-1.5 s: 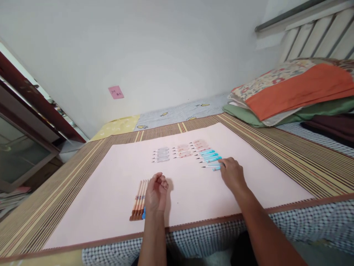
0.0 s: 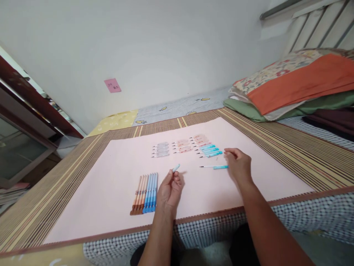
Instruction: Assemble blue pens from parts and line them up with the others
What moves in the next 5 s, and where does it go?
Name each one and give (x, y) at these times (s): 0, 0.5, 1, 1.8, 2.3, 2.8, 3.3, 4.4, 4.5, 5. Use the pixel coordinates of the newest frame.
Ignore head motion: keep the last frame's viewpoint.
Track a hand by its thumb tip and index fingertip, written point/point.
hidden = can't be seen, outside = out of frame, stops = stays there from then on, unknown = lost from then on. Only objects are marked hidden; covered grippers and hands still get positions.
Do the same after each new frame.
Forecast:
pale blue pen front barrel: (175, 168) (174, 170) (171, 168) (174, 167) (180, 170) (177, 171) (168, 167) (186, 176) (187, 176) (189, 177)
white pen refill with black tip: (210, 167) (210, 167) (210, 167) (210, 167) (210, 167) (210, 167) (210, 167) (195, 169) stops
left hand: (171, 171)/(173, 171) (171, 168)/(173, 172) (168, 167)/(171, 171) (171, 167)/(172, 171) (179, 167)/(177, 171) (176, 168)/(176, 173) (162, 164)/(164, 171) (181, 165)/(180, 174) (183, 165)/(181, 174) (186, 166)/(183, 175)

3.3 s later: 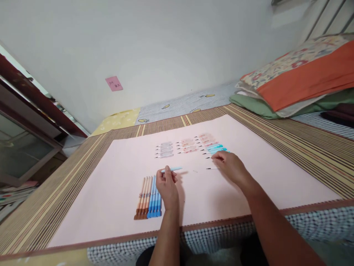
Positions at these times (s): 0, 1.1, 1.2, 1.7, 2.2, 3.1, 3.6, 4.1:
pale blue pen front barrel: (173, 169) (192, 179) (194, 179) (196, 180) (196, 179) (176, 168) (179, 169) (185, 169)
white pen refill with black tip: (213, 168) (202, 171) (203, 172) (204, 172) (203, 171) (195, 170) (194, 171) (200, 171)
left hand: (166, 166)/(169, 173) (187, 167)/(186, 176) (190, 167)/(187, 176) (192, 168)/(189, 177) (192, 168)/(191, 176) (168, 165)/(171, 170) (172, 163)/(173, 170) (185, 165)/(182, 171)
right hand: (214, 160)/(211, 161) (206, 172)/(205, 174) (207, 172)/(205, 174) (206, 172)/(205, 174) (207, 173)/(201, 173) (193, 170)/(194, 170) (193, 171)/(193, 172) (195, 166)/(197, 171)

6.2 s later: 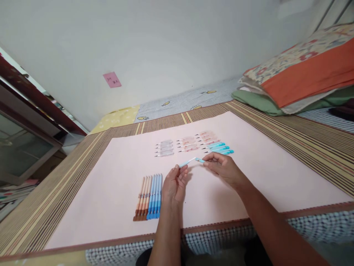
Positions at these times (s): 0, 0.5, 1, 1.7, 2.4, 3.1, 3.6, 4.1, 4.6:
turquoise pen upper barrel: (204, 161) (210, 161) (206, 165) (204, 171) (206, 172) (208, 184) (195, 172) (197, 172) (194, 173)
left hand: (178, 166)/(179, 167) (181, 165)/(181, 168) (184, 164)/(184, 169) (188, 169)/(186, 161) (188, 166)/(189, 169) (187, 169)/(188, 163) (185, 167)/(185, 166) (176, 163)/(175, 165) (177, 164)/(177, 165)
right hand: (203, 163)/(204, 161) (206, 163)/(204, 160) (204, 167)/(201, 165) (200, 170)/(204, 177) (200, 172)/(203, 178) (197, 173)/(199, 182) (194, 172)/(198, 178) (203, 160)/(192, 164) (200, 178)/(192, 170)

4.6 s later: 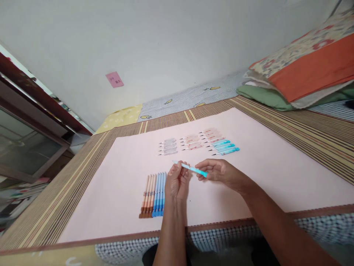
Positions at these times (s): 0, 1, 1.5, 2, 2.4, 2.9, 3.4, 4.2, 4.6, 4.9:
pale blue pen front barrel: (184, 165) (181, 167) (175, 169) (173, 181) (171, 182) (170, 182) (170, 182) (169, 183) (166, 180) (166, 180)
turquoise pen upper barrel: (199, 171) (194, 180) (185, 183) (178, 197) (171, 203) (170, 202) (169, 202) (168, 206) (167, 202) (167, 202)
left hand: (181, 162)/(181, 163) (177, 162)/(177, 160) (170, 162)/(170, 162) (140, 170)/(146, 169) (139, 176)/(140, 174) (138, 177)/(139, 175) (140, 176)/(141, 175) (142, 176)/(142, 175) (142, 173)/(142, 175) (150, 166)/(151, 172)
right hand: (205, 176)/(196, 168) (201, 188)/(197, 180) (191, 195)/(190, 190) (184, 205)/(182, 205) (175, 213)/(173, 213) (174, 214)/(171, 215) (173, 216)/(171, 216) (174, 211)/(172, 208) (193, 176)/(190, 180) (187, 192)/(187, 198)

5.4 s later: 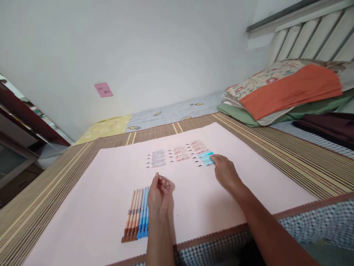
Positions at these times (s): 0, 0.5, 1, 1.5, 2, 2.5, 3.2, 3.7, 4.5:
pale blue pen front barrel: (209, 164) (213, 167) (215, 171) (210, 170) (184, 178) (177, 177) (170, 181) (174, 179) (179, 179)
turquoise pen upper barrel: (212, 161) (216, 164) (222, 166) (221, 174) stops
white pen refill with black tip: (206, 164) (208, 166) (210, 170) (204, 173) (202, 173) (199, 173) (197, 174) (193, 178) (193, 180)
left hand: (159, 172)/(160, 179) (159, 173)/(160, 180) (162, 172)/(163, 180) (167, 172)/(167, 180) (181, 174)/(180, 177) (178, 177)/(178, 174) (166, 173)/(167, 176) (176, 179)/(176, 179) (181, 182)/(181, 185)
right hand: (219, 164)/(209, 157) (223, 161)/(216, 162) (221, 164)/(217, 164) (218, 169)/(211, 170) (191, 176)/(187, 177) (205, 170)/(201, 173) (202, 173)/(199, 175) (197, 177)/(194, 178) (197, 180)/(195, 182)

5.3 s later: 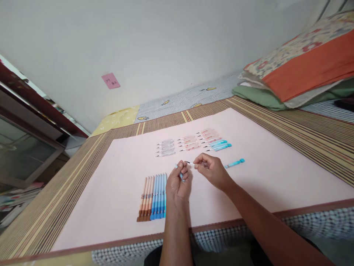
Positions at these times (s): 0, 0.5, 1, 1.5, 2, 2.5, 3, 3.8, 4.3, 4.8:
pale blue pen front barrel: (180, 173) (180, 174) (182, 173) (184, 168) (179, 163) (182, 164) (193, 167) (184, 163) (188, 163) (188, 164)
turquoise pen upper barrel: (235, 163) (235, 163) (235, 163) (235, 163) (235, 163) (235, 163) (235, 163) (233, 165) (226, 155) (215, 156)
white pen refill with black tip: (195, 165) (196, 167) (197, 167) (195, 164) (194, 166) (196, 168) (204, 169) (188, 158) (194, 158) (197, 159)
left hand: (183, 164)/(181, 163) (182, 162)/(181, 163) (188, 162)/(189, 164) (179, 159)/(182, 158) (172, 162)/(176, 162) (175, 159)/(179, 162) (193, 162)/(194, 167) (180, 162)/(182, 165) (183, 162)/(185, 165) (183, 162)/(186, 166)
right hand: (196, 165)/(196, 166) (195, 167)/(195, 169) (195, 167)/(196, 167) (197, 165)/(198, 165) (195, 167)/(197, 168) (196, 167)/(198, 168) (198, 160)/(200, 165) (231, 156)/(226, 156) (223, 156)/(225, 156) (211, 158)/(212, 155)

